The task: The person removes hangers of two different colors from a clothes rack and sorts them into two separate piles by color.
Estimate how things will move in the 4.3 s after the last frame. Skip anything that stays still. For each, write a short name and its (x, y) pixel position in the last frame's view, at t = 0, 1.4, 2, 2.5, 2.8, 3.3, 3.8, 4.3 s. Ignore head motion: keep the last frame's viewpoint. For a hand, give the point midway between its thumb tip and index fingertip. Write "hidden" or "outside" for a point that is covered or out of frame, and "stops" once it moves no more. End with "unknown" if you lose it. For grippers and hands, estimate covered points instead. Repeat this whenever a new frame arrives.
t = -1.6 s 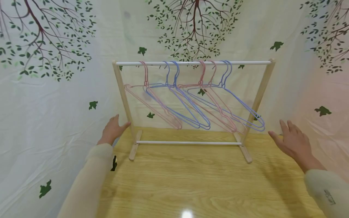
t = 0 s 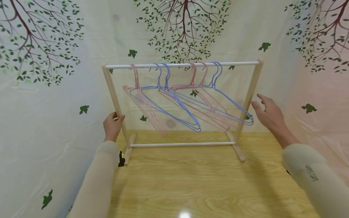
blue wire hanger: (219, 100) (219, 100) (217, 102) (222, 101) (227, 99) (240, 103) (247, 112) (260, 119)
right hand: (256, 97) (232, 98) (229, 103) (236, 100) (243, 100) (254, 109) (265, 123) (278, 132)

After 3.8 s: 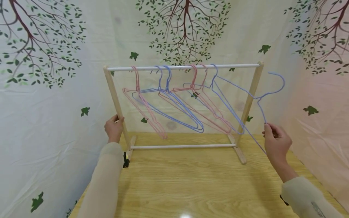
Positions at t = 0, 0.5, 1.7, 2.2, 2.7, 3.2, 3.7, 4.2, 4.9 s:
blue wire hanger: (249, 113) (262, 120) (295, 123) (286, 133) (278, 146) (268, 158) (271, 160) (270, 168) (271, 164)
right hand: (266, 124) (280, 132) (312, 139) (303, 147) (290, 155) (281, 163) (286, 165) (288, 158) (267, 119)

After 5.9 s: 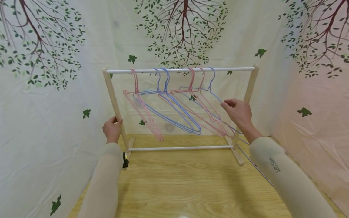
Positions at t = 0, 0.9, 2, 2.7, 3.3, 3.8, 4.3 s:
blue wire hanger: (212, 106) (219, 102) (236, 109) (251, 122) (270, 127) (292, 129) (285, 134)
right hand: (224, 103) (230, 100) (252, 120) (270, 137) (290, 145) (310, 147) (302, 150)

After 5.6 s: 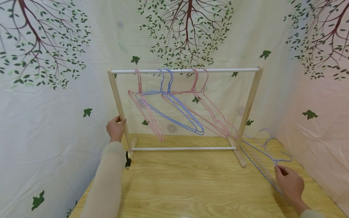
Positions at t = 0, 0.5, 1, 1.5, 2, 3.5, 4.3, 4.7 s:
blue wire hanger: (263, 160) (271, 169) (274, 172) stops
pink wire hanger: (206, 108) (206, 108) (206, 108) (206, 108) (206, 108) (211, 105) (229, 102) (235, 108)
right hand: (277, 167) (286, 166) (278, 153) (254, 123) (227, 106) (225, 105) (243, 106) (248, 113)

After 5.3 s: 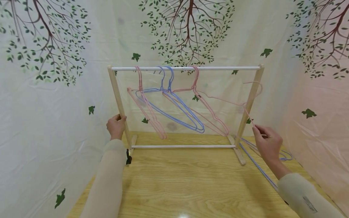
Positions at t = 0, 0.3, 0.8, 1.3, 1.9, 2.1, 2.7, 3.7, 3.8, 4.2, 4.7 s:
pink wire hanger: (239, 120) (243, 128) (245, 143) (243, 154) (235, 168) (230, 176) (227, 181) (224, 187) stops
right hand: (254, 127) (258, 135) (260, 148) (256, 160) (252, 172) (248, 174) (243, 173) (246, 139) (245, 133) (236, 116) (216, 106)

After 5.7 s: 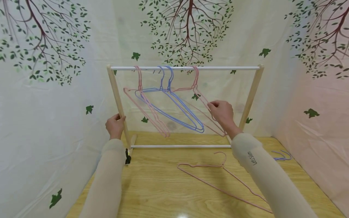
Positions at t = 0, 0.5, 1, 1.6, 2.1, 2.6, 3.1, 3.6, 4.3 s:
pink wire hanger: (198, 106) (204, 100) (213, 99) (228, 103) (238, 113) (246, 128) (244, 140) (242, 156) (232, 174)
right hand: (209, 104) (217, 100) (227, 99) (242, 107) (253, 117) (263, 132) (262, 145) (261, 161) (249, 177)

